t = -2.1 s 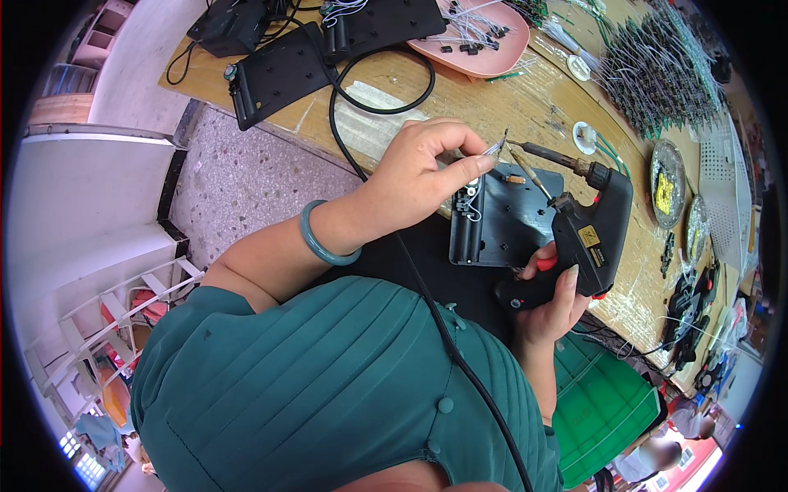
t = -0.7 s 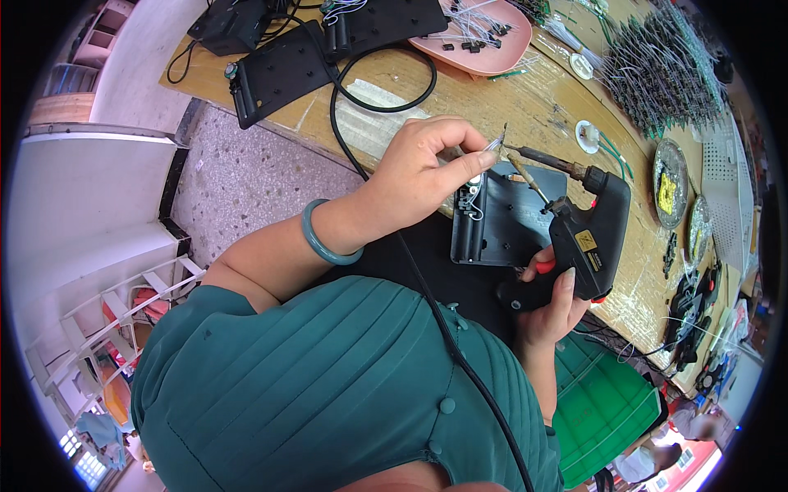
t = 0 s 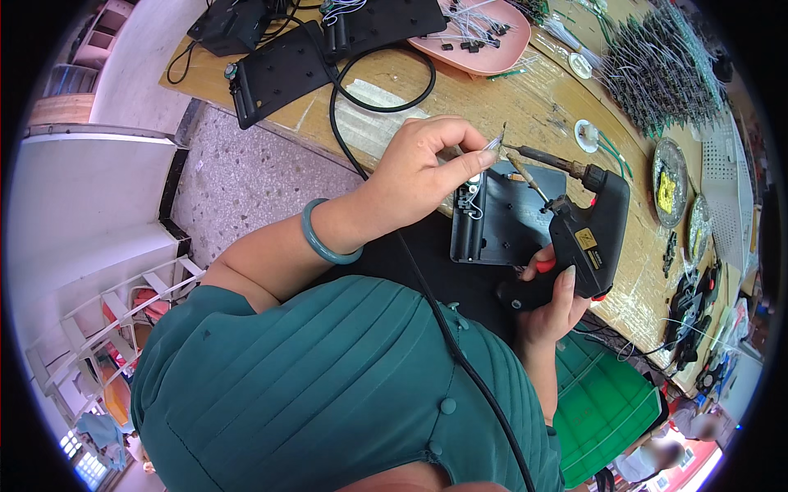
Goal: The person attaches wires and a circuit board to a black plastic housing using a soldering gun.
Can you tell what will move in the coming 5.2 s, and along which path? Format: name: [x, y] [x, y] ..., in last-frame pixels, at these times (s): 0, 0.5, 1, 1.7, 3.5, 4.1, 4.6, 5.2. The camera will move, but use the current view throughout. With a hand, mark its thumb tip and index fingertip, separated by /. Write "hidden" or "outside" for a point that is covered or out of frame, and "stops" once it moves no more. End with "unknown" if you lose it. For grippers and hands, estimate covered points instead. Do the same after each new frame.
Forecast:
black soldering gun: [586, 239] [590, 239] [590, 237] [587, 239] [608, 221] [598, 224] [626, 236] [626, 235]
small green circuit board with wires: [501, 137] [506, 141] [506, 141] [502, 136] [498, 153] [496, 156] [515, 144] [501, 147]
black plastic housing: [505, 216] [506, 216] [506, 215] [506, 216] [501, 223] [494, 230] stops
left hand: [488, 158]/[482, 162] [487, 164]/[480, 165] [488, 164]/[481, 163] [488, 159]/[482, 160] [488, 160]/[482, 149] [485, 156]/[483, 153] [497, 155]/[488, 154] [492, 163]/[497, 142]
right hand: [569, 269]/[563, 239] [572, 269]/[564, 239] [573, 268]/[563, 239] [568, 270]/[560, 243] [612, 253]/[591, 222] [597, 249]/[577, 219] [619, 267]/[607, 231] [614, 272]/[602, 230]

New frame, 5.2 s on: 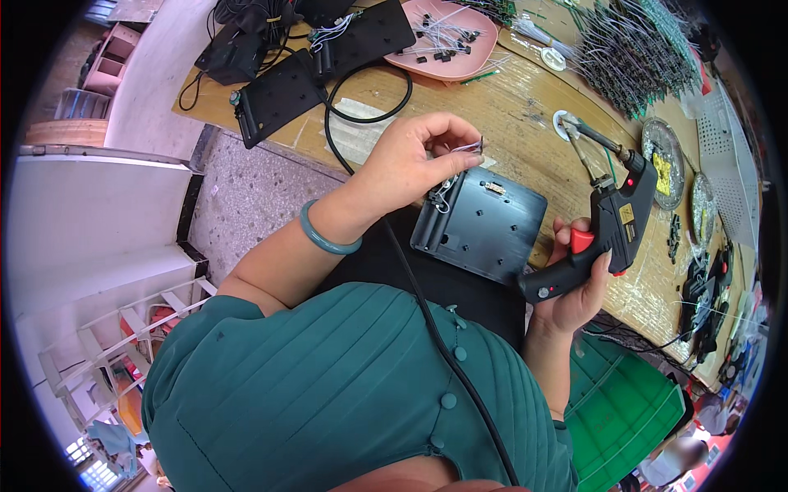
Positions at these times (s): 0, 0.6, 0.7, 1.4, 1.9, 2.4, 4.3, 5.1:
black soldering gun: [618, 219] [585, 238] [586, 236] [575, 238] [573, 235] [580, 236] [567, 240] [570, 239]
small green circuit board with wires: [480, 146] [465, 143] stops
right hand: [609, 258]/[593, 217] [569, 273]/[566, 235] [577, 271]/[563, 237] [559, 273]/[564, 236] [554, 271]/[563, 232] [565, 270]/[555, 236] [554, 271]/[551, 242] [557, 271]/[550, 245]

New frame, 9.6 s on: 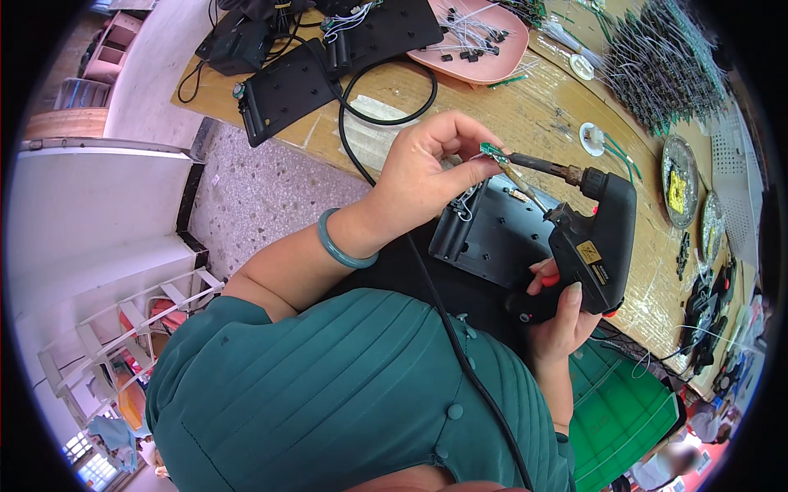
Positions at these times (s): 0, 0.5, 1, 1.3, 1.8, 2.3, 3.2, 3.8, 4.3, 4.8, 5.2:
black soldering gun: [591, 250] [590, 246] [607, 241] [617, 224] [614, 219] [614, 220] [616, 215] stops
small green circuit board with wires: [494, 153] [491, 152] [493, 154] [520, 177] [530, 193] [531, 192] [527, 186] [524, 182] [525, 186] [525, 182] [522, 177]
left hand: [490, 169]/[493, 144] [486, 169]/[492, 147] [496, 168]/[496, 150] [501, 185]/[515, 166] [500, 199]/[520, 186] [502, 195]/[521, 184] [499, 184]/[507, 172] [502, 180]/[503, 171] [503, 179]/[507, 170] [506, 176]/[507, 169] [516, 171]/[510, 162]
right hand: [572, 285]/[561, 257] [583, 280]/[554, 264] [604, 274]/[569, 254] [618, 258]/[586, 235] [616, 256]/[586, 227] [617, 258]/[590, 222] [619, 252]/[593, 214] [619, 250]/[588, 210] stops

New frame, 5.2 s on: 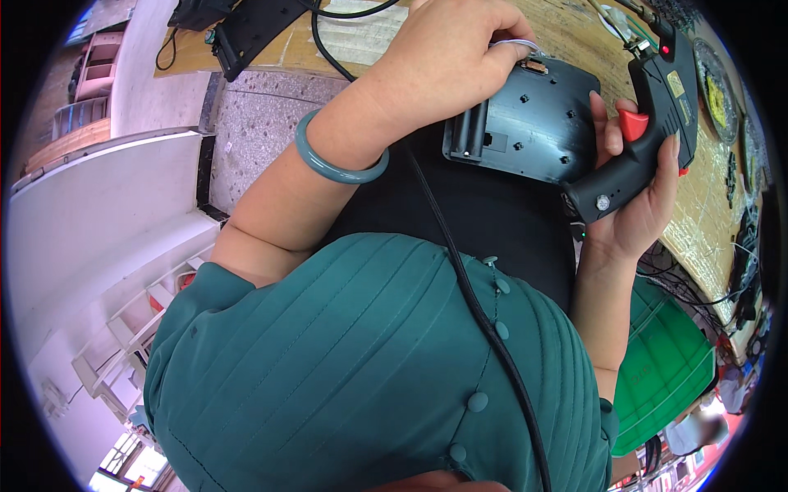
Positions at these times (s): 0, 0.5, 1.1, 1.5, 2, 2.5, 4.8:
black soldering gun: [662, 96] [662, 96] [661, 110] [672, 149] [662, 161] [653, 140] [653, 129]
small green circuit board with wires: [539, 52] [533, 45] [517, 22] [505, 12] [520, 23] [527, 23] hidden
left hand: [529, 42]/[521, 38] [528, 37]/[525, 40] [488, 35]/[490, 5] [485, 27]/[491, 7] [492, 35]/[495, 17] [498, 35]/[497, 19] unknown
right hand: [674, 142]/[622, 95] [672, 138]/[620, 96] [671, 161]/[634, 112] [662, 201]/[639, 149] [642, 205]/[655, 164] [628, 189]/[658, 159] [625, 180]/[660, 150]

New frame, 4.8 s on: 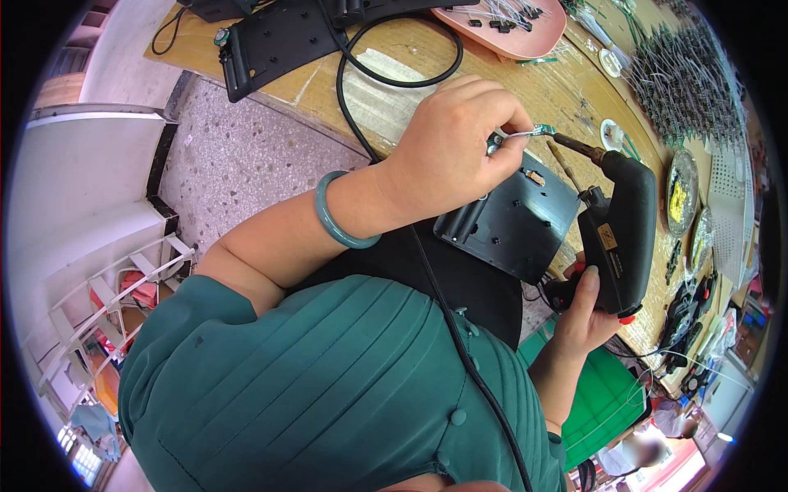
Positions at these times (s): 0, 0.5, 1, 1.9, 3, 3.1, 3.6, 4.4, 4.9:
black soldering gun: [613, 234] [610, 234] [608, 234] [620, 224] [605, 267] [600, 266] [604, 264] [593, 261] [593, 259]
small green circuit board with wires: hidden [541, 128] [537, 129] [530, 130] [540, 150] stops
right hand: [578, 272]/[613, 250] [575, 272]/[604, 249] [581, 270]/[610, 247] [624, 261]/[606, 209] [580, 298]/[584, 266] [575, 296]/[585, 264] [578, 293]/[578, 265] [558, 289]/[594, 261] [557, 287]/[591, 262]

